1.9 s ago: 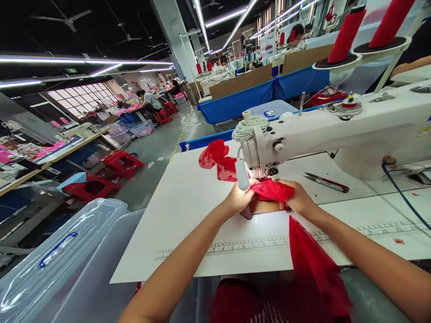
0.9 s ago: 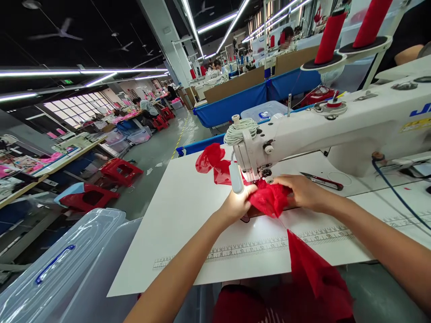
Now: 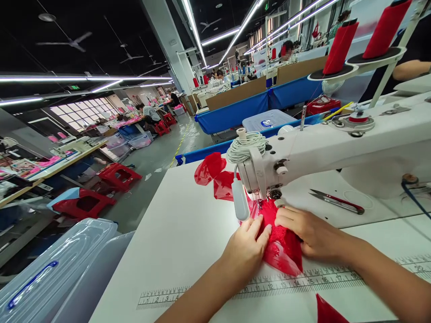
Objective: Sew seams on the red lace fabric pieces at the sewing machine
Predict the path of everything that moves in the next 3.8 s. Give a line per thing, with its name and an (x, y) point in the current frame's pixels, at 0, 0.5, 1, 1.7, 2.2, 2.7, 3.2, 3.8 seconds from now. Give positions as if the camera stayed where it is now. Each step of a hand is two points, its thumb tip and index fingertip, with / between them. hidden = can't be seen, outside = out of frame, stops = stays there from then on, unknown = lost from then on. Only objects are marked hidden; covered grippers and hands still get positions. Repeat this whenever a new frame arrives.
right hand: (297, 237)/(289, 241) (299, 238)/(290, 240) (298, 236)/(290, 238) (300, 234)/(286, 235) (293, 229)/(279, 231) (290, 228)/(281, 234) (289, 227)/(281, 237) (301, 219)/(296, 228)

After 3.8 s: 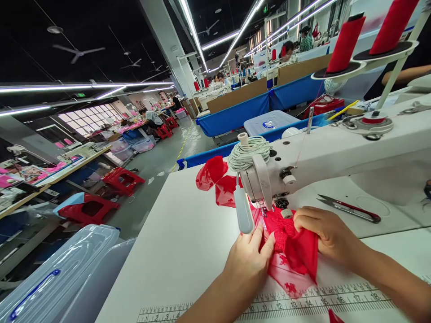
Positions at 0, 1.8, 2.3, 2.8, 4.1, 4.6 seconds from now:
left hand: (263, 244)/(270, 234) (264, 245)/(276, 233) (263, 242)/(274, 231) (261, 241)/(271, 228) (261, 249)/(269, 225) (262, 243)/(273, 243)
right hand: (310, 229)/(306, 240) (294, 244)/(293, 249) (293, 242)/(294, 246) unknown

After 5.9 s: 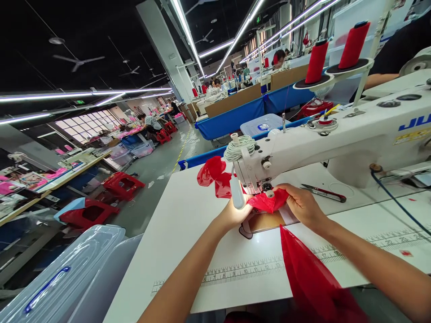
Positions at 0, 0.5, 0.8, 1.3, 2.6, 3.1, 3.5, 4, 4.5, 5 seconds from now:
red lace fabric piece: (267, 200) (269, 218) (268, 218) (271, 218) (269, 216) (269, 216) (270, 218) (269, 215) (266, 210) (261, 200)
left hand: (260, 203)/(254, 211) (253, 221)/(258, 226) (255, 221)/(262, 217) (278, 243)/(265, 217) (273, 241)/(262, 214) (272, 238)/(260, 213) (278, 245)/(264, 216) (274, 240)/(260, 211) (260, 221)/(261, 231) (253, 208)/(263, 205)
right hand: (285, 194)/(273, 193) (277, 211)/(270, 216) (281, 212)/(272, 220) (289, 214)/(284, 221) unknown

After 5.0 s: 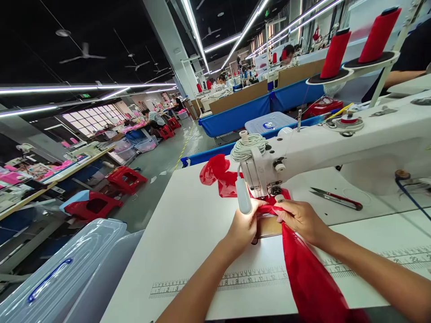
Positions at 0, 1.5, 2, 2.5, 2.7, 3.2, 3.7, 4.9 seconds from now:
red lace fabric piece: (269, 205) (266, 200) (271, 214) (271, 211) (272, 212) (272, 214) (272, 215) (268, 213)
left hand: (260, 213)/(271, 210) (252, 204)/(257, 207) (267, 220)/(265, 231) (262, 222)/(265, 230) (273, 230)/(270, 232) (288, 262)/(273, 228) (286, 260)/(272, 225) (285, 251)/(268, 218)
right hand: (277, 208)/(282, 221) (294, 199)/(286, 199) (287, 218)/(275, 219) (290, 220)/(278, 226) (297, 225)/(285, 231) (299, 226)/(290, 231) (298, 225)/(290, 231) (287, 214)/(280, 220)

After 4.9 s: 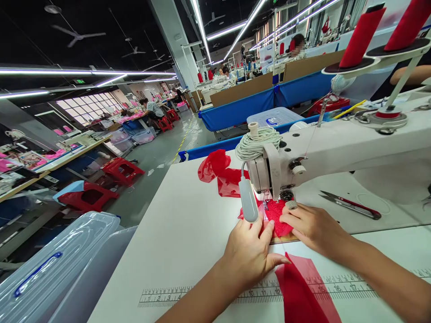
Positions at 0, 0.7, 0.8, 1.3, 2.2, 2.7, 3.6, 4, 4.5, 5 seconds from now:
red lace fabric piece: (274, 218) (273, 214) (273, 214) (275, 211) (275, 211) (275, 209) (272, 210) (271, 208) stops
left hand: (295, 267)/(273, 223) (295, 265)/(274, 221) (292, 255)/(274, 219) (262, 222)/(265, 233) (271, 216)/(272, 224) (285, 239)/(276, 230) (299, 261)/(276, 224) (298, 256)/(273, 218) (298, 258)/(273, 218) (299, 261)/(275, 220)
right hand: (295, 220)/(286, 226) (294, 216)/(285, 222) (293, 216)/(284, 221) (283, 224)/(278, 224) (282, 217)/(275, 211) (287, 218)/(280, 224) (288, 214)/(285, 225) (288, 212)/(283, 221) (293, 219)/(275, 218) (294, 223)/(279, 228)

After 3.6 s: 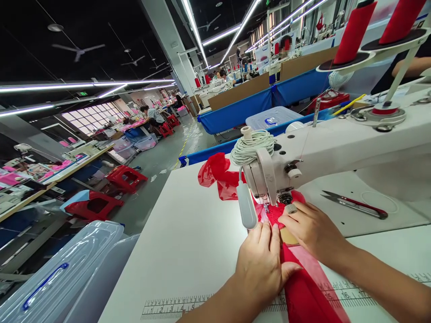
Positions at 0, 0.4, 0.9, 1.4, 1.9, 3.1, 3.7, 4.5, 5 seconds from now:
red lace fabric piece: (273, 214) (272, 212) (270, 211) (271, 210) (269, 208) (262, 207) (240, 196) stops
red lace fabric piece: (308, 289) (308, 289) (308, 289) (308, 289) (308, 289) (308, 289) (308, 289) (317, 317) (307, 311)
red lace fabric piece: (228, 186) (228, 186) (228, 186) (228, 186) (228, 186) (228, 186) (210, 169) (211, 173) (211, 173)
red lace fabric piece: (213, 168) (213, 168) (213, 168) (213, 168) (213, 168) (213, 168) (195, 165) hidden hidden
left hand: (304, 267)/(278, 228) (302, 262)/(275, 222) (302, 264)/(274, 221) (303, 268)/(276, 224) (297, 258)/(275, 221) (267, 232)/(265, 218) (220, 178)/(214, 172) (293, 299)/(283, 292) (283, 297)/(282, 303)
right hand: (290, 217)/(287, 229) (289, 215)/(285, 224) (295, 223)/(276, 222) (296, 227)/(281, 232) (296, 224)/(289, 234) (294, 217)/(281, 223) (290, 209)/(279, 211) unknown

